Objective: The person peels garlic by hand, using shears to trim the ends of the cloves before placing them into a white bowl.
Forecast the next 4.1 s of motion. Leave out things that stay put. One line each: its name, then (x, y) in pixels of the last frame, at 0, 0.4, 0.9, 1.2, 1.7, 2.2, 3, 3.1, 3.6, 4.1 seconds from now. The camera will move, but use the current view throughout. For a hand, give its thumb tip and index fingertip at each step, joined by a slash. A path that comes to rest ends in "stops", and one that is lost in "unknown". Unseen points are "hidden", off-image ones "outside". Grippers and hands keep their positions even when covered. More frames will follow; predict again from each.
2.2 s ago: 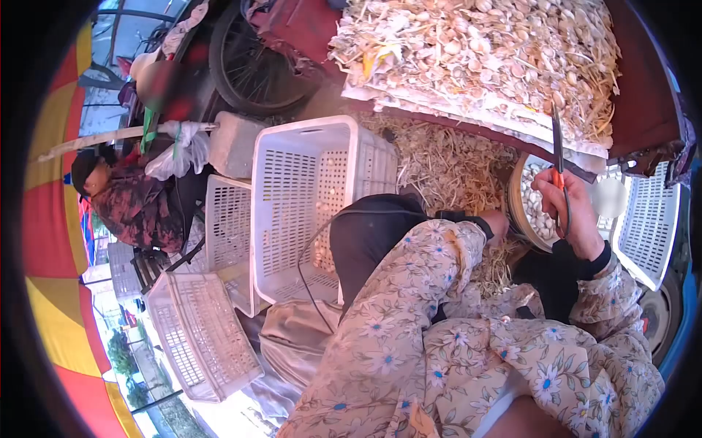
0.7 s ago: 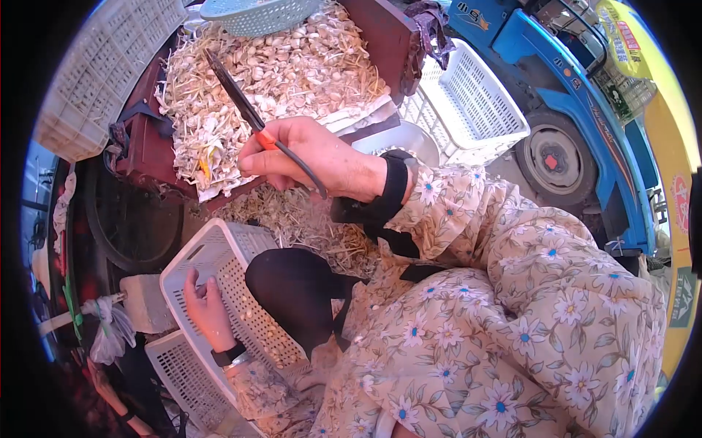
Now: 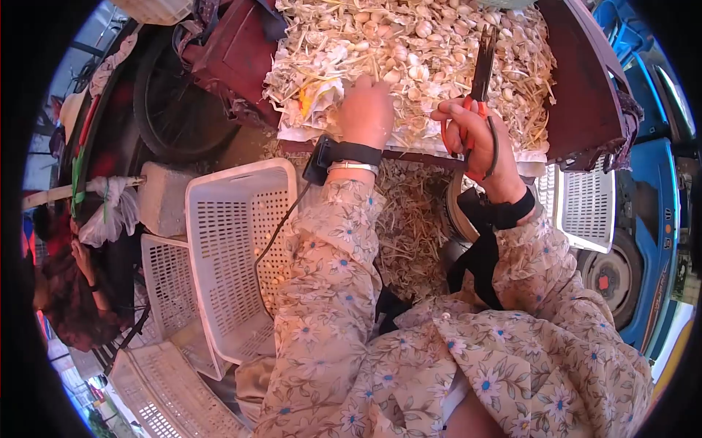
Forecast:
orange-handled shears: (477, 99) (456, 108) (477, 99) (480, 100) (462, 111) (460, 126) (462, 140) (460, 142) (491, 119) (485, 120)
garlic clove with dry stalk: hidden hidden hidden (374, 79) (405, 104) (405, 99) (405, 103) (409, 106) (434, 121) (443, 129)
left hand: (387, 98)/(385, 94) (374, 101)/(374, 86) (380, 103)/(378, 83) (389, 83)/(384, 68) (422, 106)/(414, 86) (413, 103)/(404, 82) (412, 108)/(401, 86) (417, 109)/(405, 87) (443, 125)/(435, 108) (448, 133)/(438, 118)
right hand: (458, 105)/(447, 111) (433, 118)/(431, 121) (460, 109)/(453, 114) (466, 113)/(464, 119) (458, 135)/(472, 124) (461, 146)/(478, 135) (459, 160)/(479, 159) (456, 161)/(473, 160) (478, 147)/(474, 135) (472, 146)/(469, 138)

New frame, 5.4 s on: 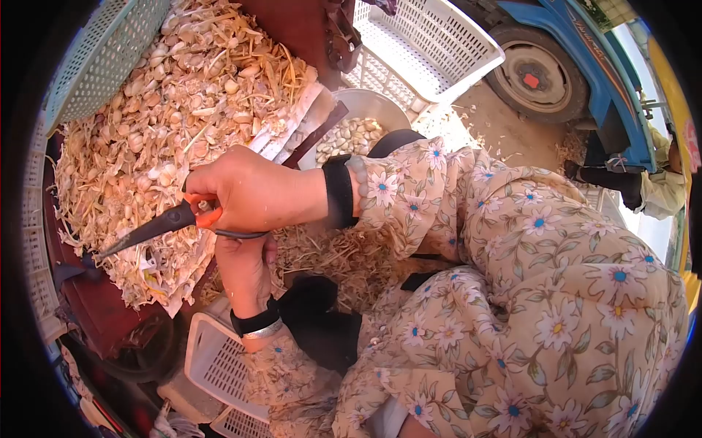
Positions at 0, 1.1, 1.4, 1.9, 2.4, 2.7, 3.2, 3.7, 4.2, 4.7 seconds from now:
orange-handled shears: (184, 215) (221, 200) (221, 198) (205, 196) (202, 190) (202, 203) (196, 189) (201, 163) (200, 175) (199, 180)
garlic clove: hidden hidden hidden hidden hidden hidden hidden (168, 211) (156, 261) (178, 251)
left hand: (261, 215)/(249, 209) (179, 242)/(168, 236) (180, 242)/(168, 234) (173, 255)/(165, 247) (255, 389)/(254, 394) (264, 383)/(252, 382) (141, 203)/(132, 192) (174, 210)/(162, 197) (155, 254)/(153, 247) (184, 247)/(182, 240)
right hand: (202, 226)/(205, 202) (239, 218)/(251, 181) (239, 215)/(251, 178) (210, 230)/(242, 204) (202, 226)/(239, 203) (206, 236)/(233, 215) (197, 221)/(231, 198) (198, 194)/(235, 181) (198, 207)/(228, 195) (199, 211)/(227, 199)

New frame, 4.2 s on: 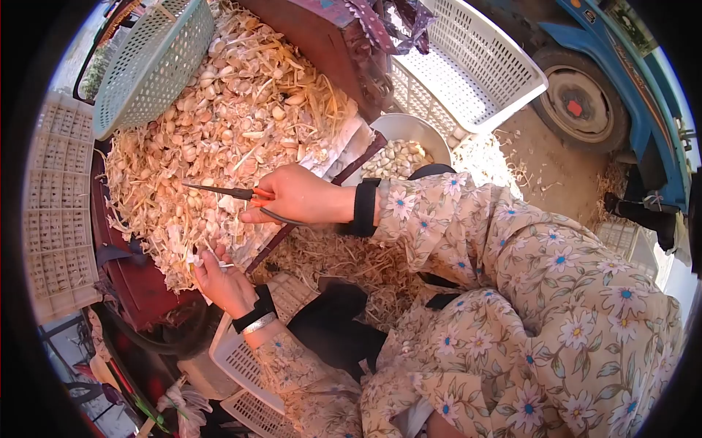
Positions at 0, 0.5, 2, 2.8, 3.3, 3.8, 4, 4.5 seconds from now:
orange-handled shears: (250, 194) (250, 198) (261, 232) (256, 195) (264, 204) (260, 257) (260, 242) (282, 242)
garlic clove: (203, 257) (225, 251) (245, 281) hidden hidden hidden hidden hidden
left hand: (203, 252)/(202, 245) (230, 249)/(229, 243) (250, 284)/(241, 275) (213, 224)/(205, 226) (299, 228)/(298, 214) (269, 142)/(256, 129) (216, 175)/(199, 167) (215, 228)/(210, 220)
right hand: (247, 222)/(275, 212) (248, 224)/(273, 215) (267, 262)/(292, 241) (248, 221)/(273, 219) (258, 214)/(276, 232) (264, 265)/(277, 269) (259, 259)/(279, 271) (280, 262)/(316, 267)

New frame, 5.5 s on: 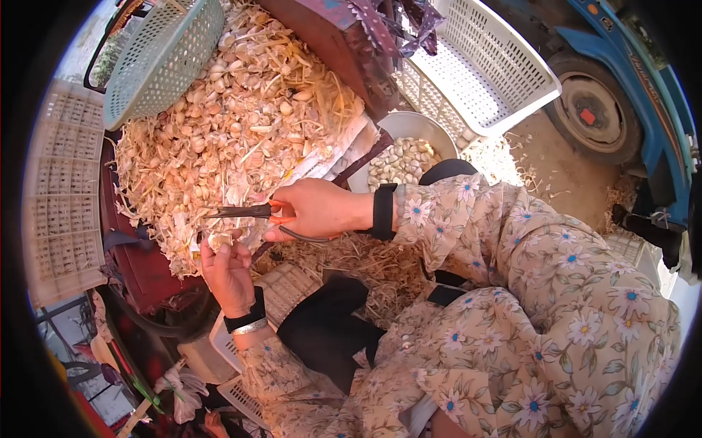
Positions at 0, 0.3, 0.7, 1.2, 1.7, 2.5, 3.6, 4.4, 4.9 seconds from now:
orange-handled shears: (267, 211) (264, 205) (272, 234) (274, 250) (284, 256) (277, 196) (279, 235) (278, 227) (274, 203)
garlic clove: (220, 241) (254, 245) (230, 255) (221, 269) (230, 273) hidden hidden hidden hidden
garlic clove: hidden hidden hidden hidden hidden hidden (227, 252) (230, 328) hidden
left hand: (221, 241)/(218, 231) (264, 239)/(260, 236) (227, 262)/(232, 245) (221, 273)/(222, 262) (230, 272)/(232, 268) (231, 202)/(226, 199) (227, 263)/(221, 247) (222, 326)/(218, 322) (213, 241)/(211, 233)
right hand: (270, 241)/(283, 213) (260, 237)/(262, 227) (284, 261)/(290, 230) (292, 279)/(300, 240) (289, 279)/(309, 252) (266, 209)/(305, 229) (287, 259)/(294, 225) (269, 252)/(310, 249) (263, 222)/(303, 229)

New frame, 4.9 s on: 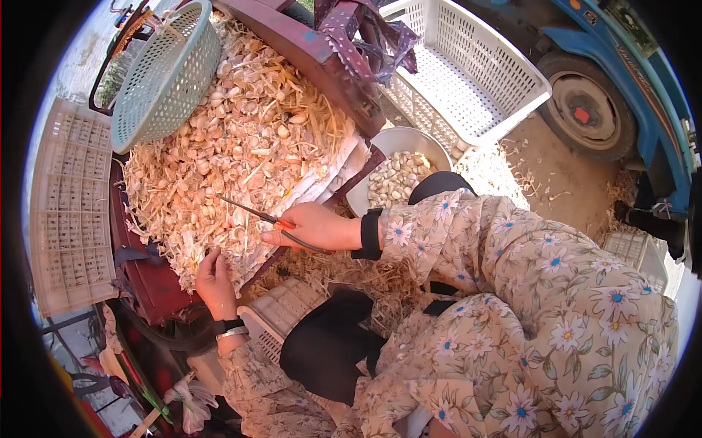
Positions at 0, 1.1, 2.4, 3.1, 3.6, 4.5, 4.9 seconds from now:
orange-handled shears: (274, 221) (278, 218) (278, 210) (274, 196) (273, 273) (267, 210) (268, 208)
garlic clove: hidden hidden (210, 244) (260, 240) hidden hidden hidden
left hand: (220, 257)/(218, 250) (262, 292)/(253, 288) (216, 241)/(214, 241) (247, 245)/(235, 235) (285, 267)/(289, 260) (205, 213)/(194, 207) (216, 215)/(206, 209)
right hand: (264, 239)/(301, 244) (270, 241)/(303, 234) (269, 232)/(302, 232) (266, 228)/(268, 227) (294, 276)/(291, 262) (267, 234)/(285, 226) (267, 233)/(285, 225)

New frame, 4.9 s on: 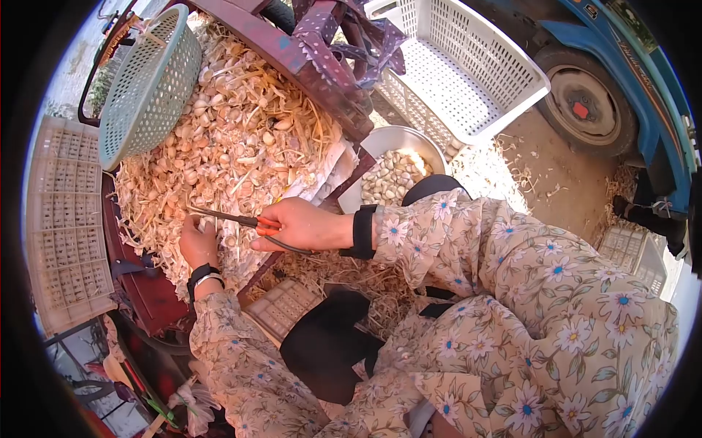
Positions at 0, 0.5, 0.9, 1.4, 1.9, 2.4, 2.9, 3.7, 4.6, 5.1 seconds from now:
orange-handled shears: (254, 222) (252, 215) (251, 220) (287, 137) (284, 167) (282, 239) (285, 253) (277, 226) (276, 180) (267, 188)
garlic clove: (202, 223) (204, 236) (252, 248) (336, 205) (289, 221) (237, 261) (241, 276) (244, 379) (299, 238) hidden
left hand: (207, 225)/(197, 219) (204, 245)/(194, 228) (252, 255)/(248, 232) (339, 208)/(333, 192) (280, 224)/(283, 210) (233, 271)/(229, 253) (236, 282)/(233, 271) (243, 376)/(239, 376) (304, 232)/(303, 230) (206, 217)/(198, 212)
right hand: (255, 248)/(274, 238) (250, 245)/(268, 233) (261, 247)/(263, 228) (291, 174)/(301, 159) (292, 200)/(301, 180) (297, 255)/(300, 224) (295, 276)/(313, 247) (274, 254)/(303, 242) (266, 213)/(288, 191) (259, 218)/(286, 200)

